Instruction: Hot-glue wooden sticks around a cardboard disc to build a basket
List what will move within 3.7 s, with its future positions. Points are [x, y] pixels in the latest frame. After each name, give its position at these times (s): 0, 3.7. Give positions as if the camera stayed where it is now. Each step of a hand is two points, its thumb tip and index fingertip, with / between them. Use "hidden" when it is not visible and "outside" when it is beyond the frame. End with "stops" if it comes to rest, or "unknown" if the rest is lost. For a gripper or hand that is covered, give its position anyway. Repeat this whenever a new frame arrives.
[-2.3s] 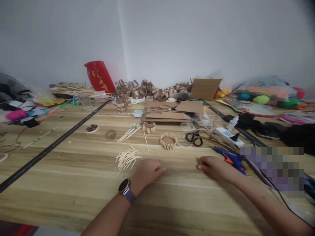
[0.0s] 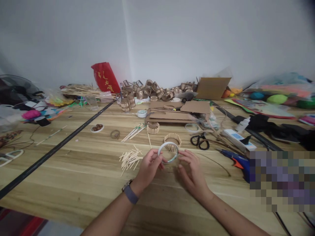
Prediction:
white tape roll: [168, 152] [196, 143]
right hand: [180, 166]/[178, 159] [199, 150]/[194, 150]

